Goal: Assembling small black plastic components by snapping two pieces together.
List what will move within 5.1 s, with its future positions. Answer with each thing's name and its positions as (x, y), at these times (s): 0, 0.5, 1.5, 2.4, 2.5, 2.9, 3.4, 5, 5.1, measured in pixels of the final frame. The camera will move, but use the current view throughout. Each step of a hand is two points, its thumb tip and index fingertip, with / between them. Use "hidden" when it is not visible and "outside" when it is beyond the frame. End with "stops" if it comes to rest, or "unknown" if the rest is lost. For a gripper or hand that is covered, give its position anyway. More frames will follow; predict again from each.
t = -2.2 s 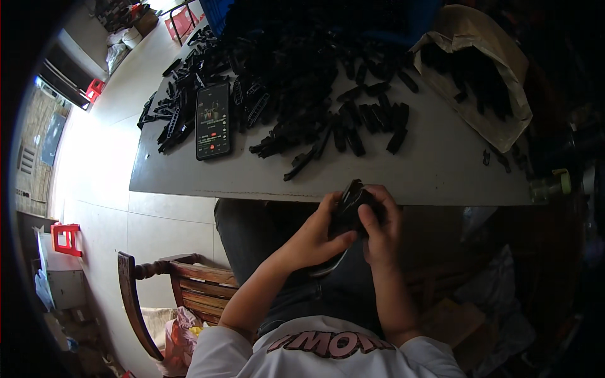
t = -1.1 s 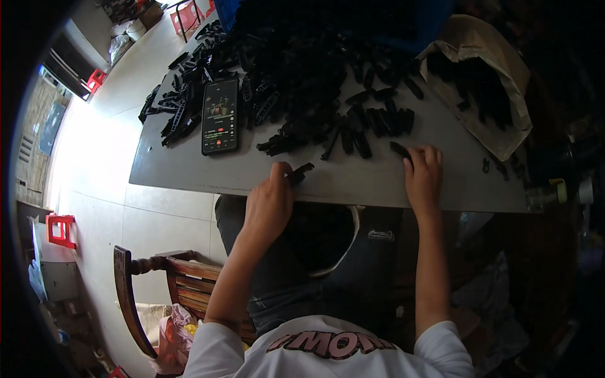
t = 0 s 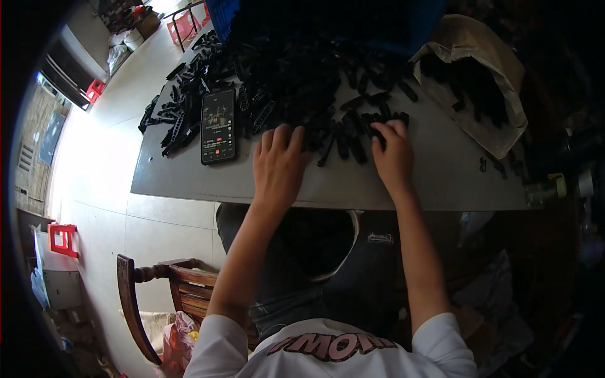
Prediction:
bunch of black plastic covers: (377, 127) (376, 142) (336, 220) (342, 197) (341, 201) (345, 214) hidden hidden hidden
black plastic base piece: hidden (297, 163) (323, 225) hidden hidden hidden hidden hidden hidden
black plastic base piece: hidden hidden (286, 165) (329, 190) (332, 193) (339, 210) hidden hidden hidden
black plastic cover piece: hidden hidden (400, 125) (400, 125) (400, 125) (400, 125) (414, 130) hidden hidden
left hand: (304, 155)/(302, 134) (314, 161)/(305, 152) (319, 238)/(318, 216) (325, 201)/(325, 184) (333, 208)/(330, 189) (340, 230)/(338, 201) (274, 169)/(266, 153) (283, 165)/(282, 148) (283, 166)/(282, 148)
right hand: (372, 139)/(376, 128) (365, 146)/(372, 125) (332, 219)/(332, 206) (345, 204)/(344, 187) (347, 208)/(346, 191) (342, 217)/(348, 187) (410, 126)/(415, 123) (400, 115)/(409, 103) (401, 116)/(410, 104)

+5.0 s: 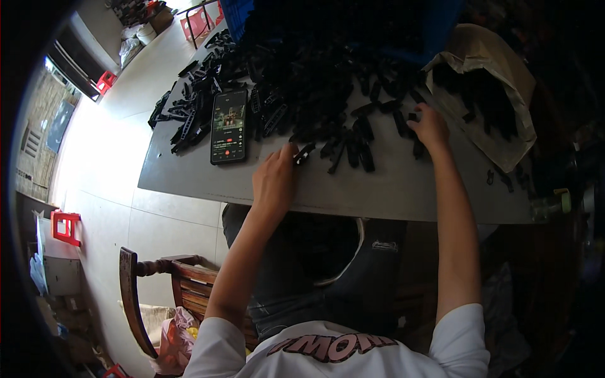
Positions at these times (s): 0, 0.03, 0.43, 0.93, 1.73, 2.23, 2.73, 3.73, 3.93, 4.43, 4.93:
black plastic base piece: (302, 155) (303, 155) (324, 186) (333, 213) (345, 213) hidden hidden hidden hidden hidden hidden
bunch of black plastic covers: (413, 119) (414, 119) (405, 167) (379, 228) (362, 229) hidden hidden hidden hidden hidden hidden
black plastic cover piece: hidden hidden (367, 158) (367, 158) (367, 158) (367, 158) (399, 170) (393, 158) (389, 165) (377, 187) (373, 196)
black plastic base piece: hidden hidden hidden hidden (353, 154) (353, 154) (353, 158) (354, 156) (358, 174) (352, 185) (355, 200)
left hand: (293, 168)/(292, 151) (293, 169)/(293, 151) (322, 199)/(315, 181) (337, 226)/(331, 210) (338, 237)/(335, 209) (314, 206)/(326, 190) (344, 171)/(351, 160) (347, 168)/(356, 149) (345, 171)/(354, 158) (356, 199)/(350, 183) (362, 210)/(360, 193)
right hand: (411, 123)/(421, 112) (413, 125)/(422, 113) (403, 160)/(404, 150) (370, 231)/(368, 216) (344, 230)/(357, 213) (357, 195)/(367, 183) (404, 180)/(405, 172) (379, 153)/(380, 144) (369, 151)/(371, 142) (383, 188)/(381, 172) (372, 193)/(372, 182)

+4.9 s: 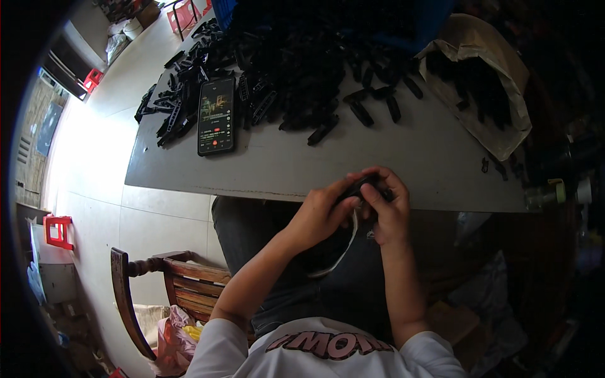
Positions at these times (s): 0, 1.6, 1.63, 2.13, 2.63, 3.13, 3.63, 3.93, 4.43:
black plastic base piece: (322, 130) (317, 211) (317, 211) hidden hidden hidden hidden hidden hidden
black plastic cover piece: (393, 110) (393, 110) (393, 110) (394, 128) (361, 176) hidden hidden hidden hidden
black plastic base piece: hidden hidden hidden (303, 123) (349, 170) hidden hidden hidden hidden
black plastic base piece: hidden hidden hidden hidden (328, 111) (331, 107) (333, 136) (330, 156) (360, 179)
black plastic cover piece: hidden hidden hidden (383, 92) (383, 92) (383, 92) (382, 129) (380, 164) (382, 185)
left hand: (356, 200)/(354, 182) (313, 210)/(315, 193) (312, 192)/(314, 174) (303, 132)/(299, 128) (351, 191)/(348, 169) (346, 127)/(339, 110) (325, 148)/(321, 130) (335, 159)/(331, 147) (361, 198)/(353, 173)
right hand: (367, 182)/(366, 170) (338, 210)/(339, 197) (350, 189)/(351, 177) (385, 135)/(384, 124) (353, 178)/(360, 156) (395, 116)/(395, 107) (386, 138)/(384, 119) (377, 177)/(374, 160) (367, 189)/(366, 181)

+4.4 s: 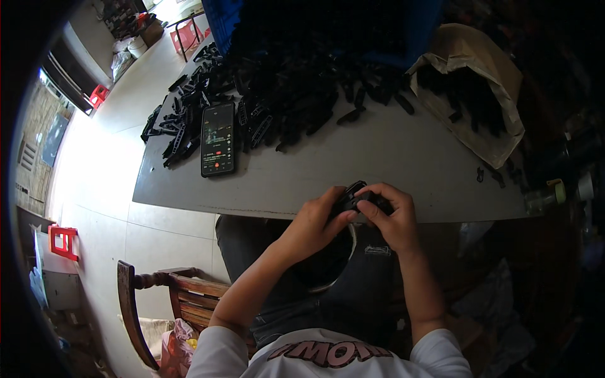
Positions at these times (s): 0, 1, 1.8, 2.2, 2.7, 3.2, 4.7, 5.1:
black plastic base piece: (351, 116) (347, 116) (357, 164) (342, 226) hidden hidden hidden hidden
bunch of black plastic covers: hidden (413, 146) (386, 174) (361, 226) (327, 242) hidden hidden hidden
handful of black plastic bases: hidden hidden hidden hidden (307, 122) (307, 107) (279, 157) (279, 157)
left hand: (353, 214)/(345, 191) (362, 147)/(356, 133) (364, 178)/(357, 159) (336, 240)/(339, 214) (316, 251)/(317, 230) (333, 128)/(327, 97) (339, 185)/(354, 171) (350, 183)/(358, 175)
right hand: (357, 205)/(358, 198) (415, 127)/(413, 119) (377, 178)/(376, 163) (343, 232)/(348, 213) (321, 247)/(324, 229) (389, 102)/(392, 99) (373, 195)/(366, 178) (377, 192)/(373, 173)

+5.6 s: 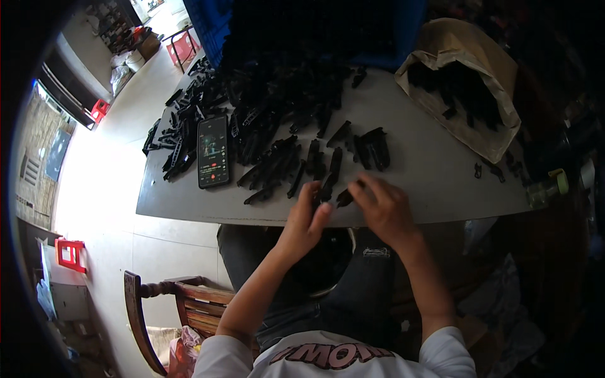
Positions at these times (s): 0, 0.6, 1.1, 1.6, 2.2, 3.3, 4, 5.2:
handful of black plastic covers: (372, 148) (372, 148) (371, 148) (353, 190) (346, 223) (349, 221) hidden hidden
black plastic base piece: (323, 191) (341, 231) hidden hidden hidden hidden hidden hidden
black plastic cover piece: (348, 196) (352, 227) hidden hidden hidden hidden hidden hidden
black plastic base piece: (297, 178) (297, 178) (295, 174) (314, 188) (333, 224) hidden hidden hidden
black plastic base piece: hidden hidden hidden (256, 196) (256, 196) (329, 215) hidden hidden
left hand: (327, 201)/(320, 189) (344, 244)/(345, 220) (295, 193)/(295, 179) (313, 201)/(310, 190) (337, 243)/(334, 217) (327, 241)/(324, 217) (323, 175)/(313, 169) (300, 260)/(303, 240)
right hand: (360, 196)/(354, 181) (349, 235)/(349, 214) (382, 155)/(384, 146) (351, 195)/(353, 181) (338, 225)/(337, 211) (334, 233)/(341, 210) (379, 139)/(374, 128) (352, 224)/(351, 206)

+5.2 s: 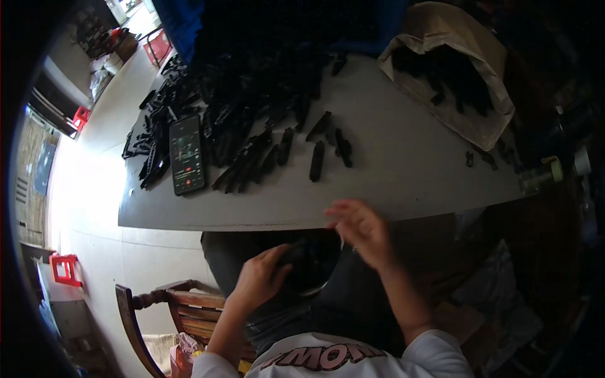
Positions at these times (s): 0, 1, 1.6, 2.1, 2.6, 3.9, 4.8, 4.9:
heap of black plastic covers: (444, 76) (445, 87) (415, 88) (374, 116) (337, 140) stops
left hand: (286, 263)/(287, 242) (298, 205)/(298, 205) (313, 217)/(311, 213) (329, 211)/(334, 186) (275, 227)/(276, 199) (280, 199)/(270, 189) (319, 260)/(318, 235) (320, 259)/(317, 233)
right hand: (337, 225)/(335, 205) (445, 70)/(454, 77) (411, 70)/(416, 71) (371, 91)/(377, 84) (353, 86)/(355, 76) (342, 212)/(342, 195) (317, 249)/(316, 223) (322, 246)/(321, 225)

